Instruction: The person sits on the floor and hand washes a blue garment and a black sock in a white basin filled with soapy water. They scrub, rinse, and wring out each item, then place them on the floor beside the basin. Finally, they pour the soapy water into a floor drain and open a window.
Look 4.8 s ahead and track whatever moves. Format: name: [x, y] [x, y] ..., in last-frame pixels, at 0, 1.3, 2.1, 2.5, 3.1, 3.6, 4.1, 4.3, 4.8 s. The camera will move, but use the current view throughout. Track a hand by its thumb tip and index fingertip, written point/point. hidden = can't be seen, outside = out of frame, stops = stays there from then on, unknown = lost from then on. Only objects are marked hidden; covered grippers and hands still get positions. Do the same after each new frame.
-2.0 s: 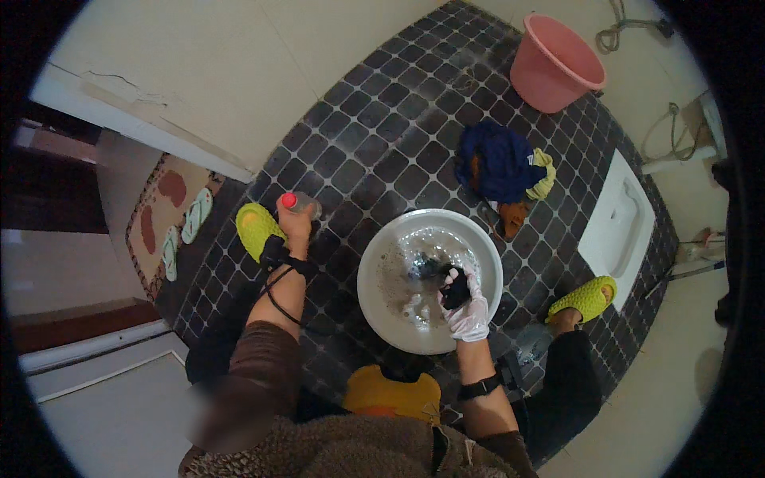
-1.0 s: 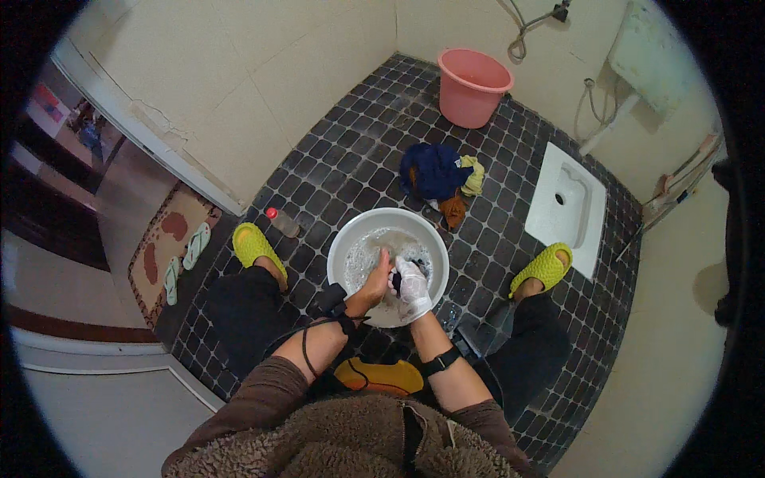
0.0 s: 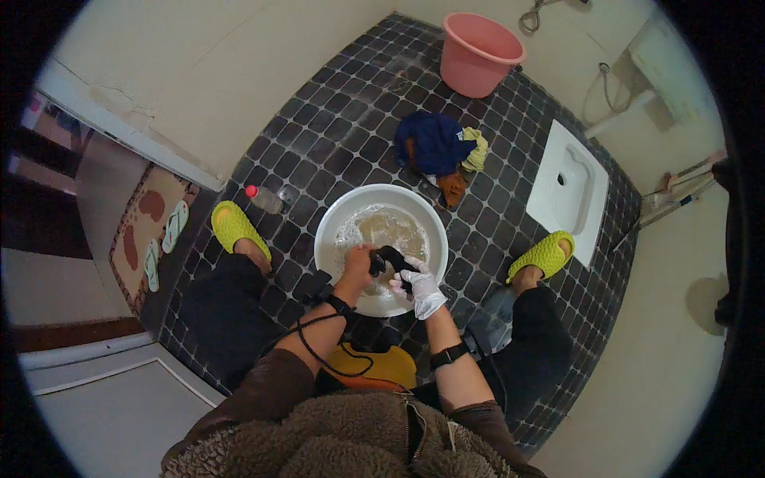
black sock: [392, 261] [403, 271] [398, 274] [396, 276] [377, 292] [384, 270] [392, 272] [396, 274] [375, 287]
left hand: [371, 243]/[375, 242] [416, 292]/[410, 290] [402, 264]/[399, 270] [396, 289]/[395, 277] [383, 259]/[379, 262] [383, 254]/[378, 260] [372, 282]/[370, 269] [398, 284]/[403, 271] [382, 258]/[379, 268]
right hand: [404, 270]/[406, 259] [401, 258]/[389, 254] [398, 257]/[380, 258] [420, 257]/[415, 254] [387, 265]/[378, 268] [403, 257]/[391, 259] [417, 258]/[407, 256] [408, 260]/[398, 260] [390, 261]/[379, 268]

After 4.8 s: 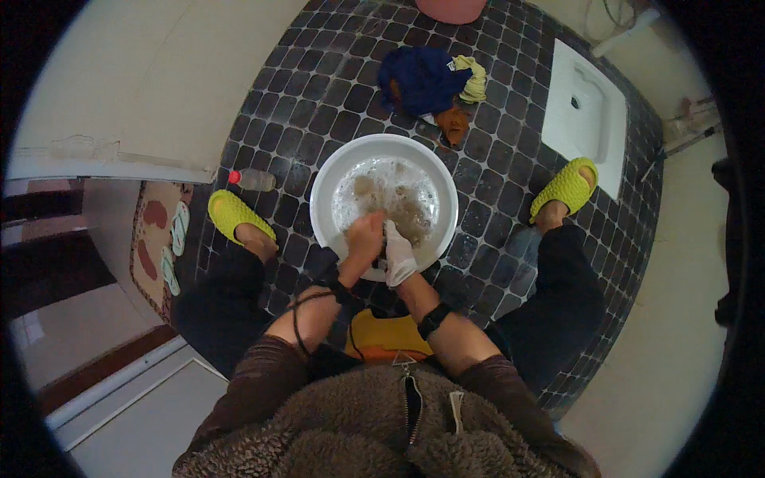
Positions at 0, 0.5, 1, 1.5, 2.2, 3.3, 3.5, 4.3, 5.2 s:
black sock: [384, 249] [394, 244] [408, 228] [392, 224] hidden [390, 256] [393, 240] [405, 224] [373, 242]
left hand: [384, 216]/[384, 227] [404, 218]/[400, 228] [405, 239]/[395, 230] [384, 225]/[382, 220] [405, 223]/[399, 233] [398, 224]/[392, 229] [390, 214]/[390, 214] [388, 230]/[396, 211] [413, 233]/[413, 231]
right hand: [395, 217]/[386, 226] [400, 221]/[386, 227] [423, 208]/[417, 210] [414, 205]/[398, 209] [394, 221]/[382, 220] [404, 215]/[389, 217] [398, 209]/[382, 215] [438, 193]/[421, 195] [422, 211]/[399, 212]

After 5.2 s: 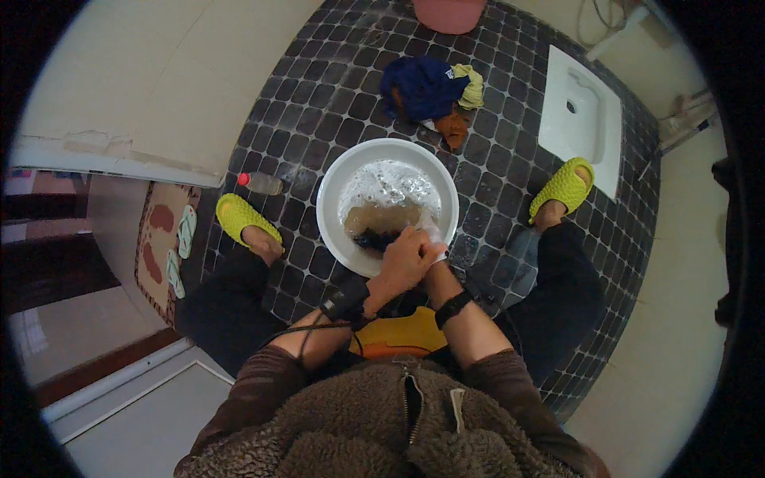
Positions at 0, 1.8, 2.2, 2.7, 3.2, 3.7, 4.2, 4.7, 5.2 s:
black sock: [378, 240] [390, 230] [392, 226] [396, 225] [410, 252] [394, 246] [397, 241] [400, 229] [392, 217]
left hand: [415, 230]/[416, 229] [414, 240]/[415, 239] [393, 227]/[385, 223] [410, 239]/[406, 236] [424, 256]/[417, 247] [403, 234]/[390, 238] [415, 241]/[403, 244] [383, 255]/[379, 234] [357, 226]/[349, 215]
right hand: [424, 211]/[402, 213] [399, 212]/[374, 226] [418, 205]/[396, 211] [392, 217]/[372, 227] [404, 211]/[388, 216] [412, 211]/[398, 223] [399, 215]/[382, 216] [399, 215]/[415, 202] [423, 200]/[419, 193]

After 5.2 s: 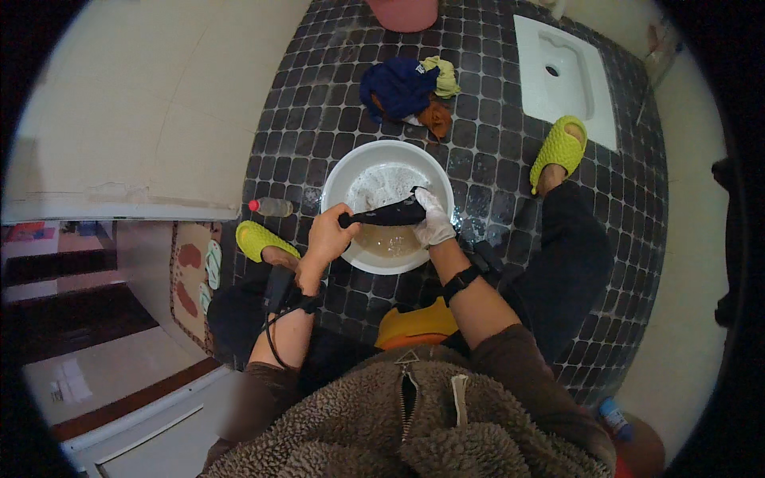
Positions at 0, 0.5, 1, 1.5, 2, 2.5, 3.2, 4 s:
clear plastic bottle with red cap: [271, 207] [271, 207] [271, 207] [271, 207] [275, 208] [334, 180] [348, 193] [277, 174]
black sock: [390, 214] [390, 214] [388, 211] [398, 215] [388, 203] [398, 200] [398, 203] [404, 202]
left hand: [356, 227]/[348, 219] [388, 219]/[382, 207] [383, 213]/[380, 194] [342, 202]/[333, 199] [286, 202]/[275, 208] [326, 196]/[327, 167] [341, 197]/[358, 176] [293, 172]/[275, 164]
right hand: [418, 192]/[414, 186] [401, 191]/[403, 172] [388, 194]/[388, 169] [405, 200]/[400, 195] [402, 194]/[395, 187] [412, 181]/[392, 183] [410, 179]/[391, 179] [414, 180]/[399, 182]

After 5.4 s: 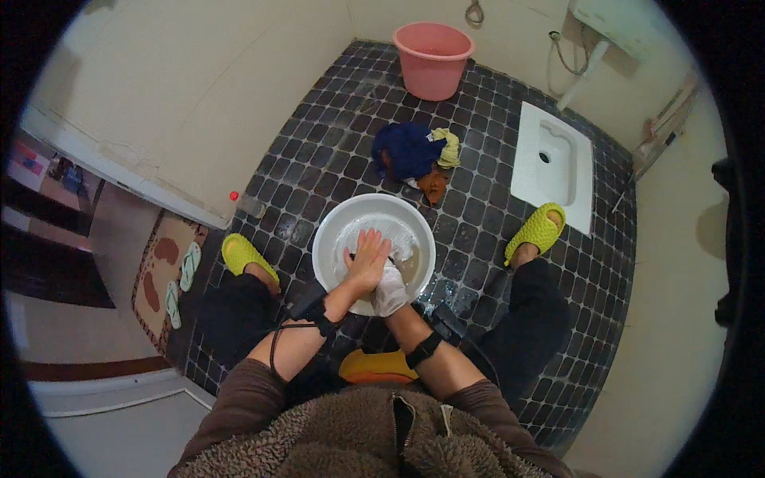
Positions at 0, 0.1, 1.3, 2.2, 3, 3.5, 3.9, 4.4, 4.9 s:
black sock: [390, 261] [388, 261] [373, 264] [379, 258] [382, 276] [372, 294] [369, 279] hidden hidden
left hand: [389, 257]/[381, 240] [379, 242]/[388, 245] [364, 254]/[367, 253] [373, 258]/[376, 250] [380, 268]/[373, 269] [393, 272]/[388, 274] [372, 256]/[370, 262] [391, 267]/[388, 266] [383, 261]/[380, 268]
right hand: [385, 252]/[375, 244] [381, 250]/[373, 250] [385, 267]/[384, 264] [389, 256]/[386, 251] [393, 252]/[384, 255] [386, 261]/[378, 264] [393, 251]/[377, 262] [392, 255]/[377, 260] [389, 253]/[366, 258]

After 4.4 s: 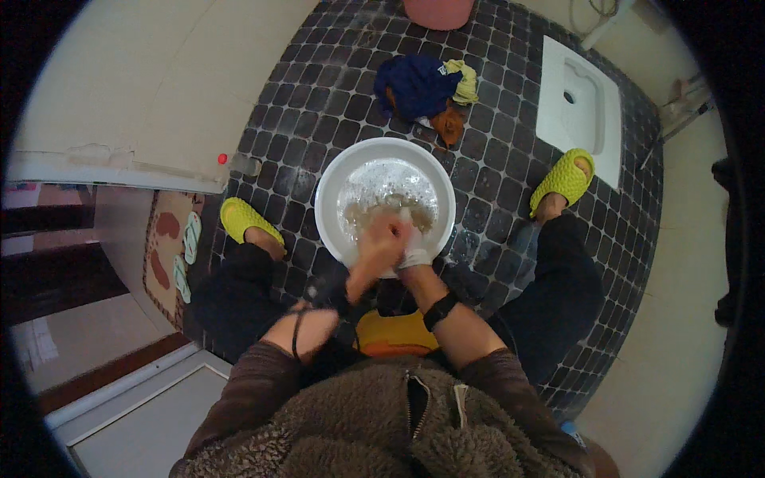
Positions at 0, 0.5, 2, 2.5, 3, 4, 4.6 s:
black sock: hidden hidden [373, 209] [373, 220] [379, 226] [382, 265] [383, 257]
left hand: [405, 226]/[401, 224] [395, 219]/[392, 225] [360, 188]/[365, 203] [369, 198]/[367, 211] [377, 224]/[377, 214] [396, 226]/[391, 235] [404, 235]/[400, 240]
right hand: [405, 208]/[389, 212] [401, 206]/[375, 213] [410, 202]/[409, 198] [397, 203]/[381, 202] [405, 197]/[396, 192] [395, 210]/[378, 217] [399, 213]/[386, 215]

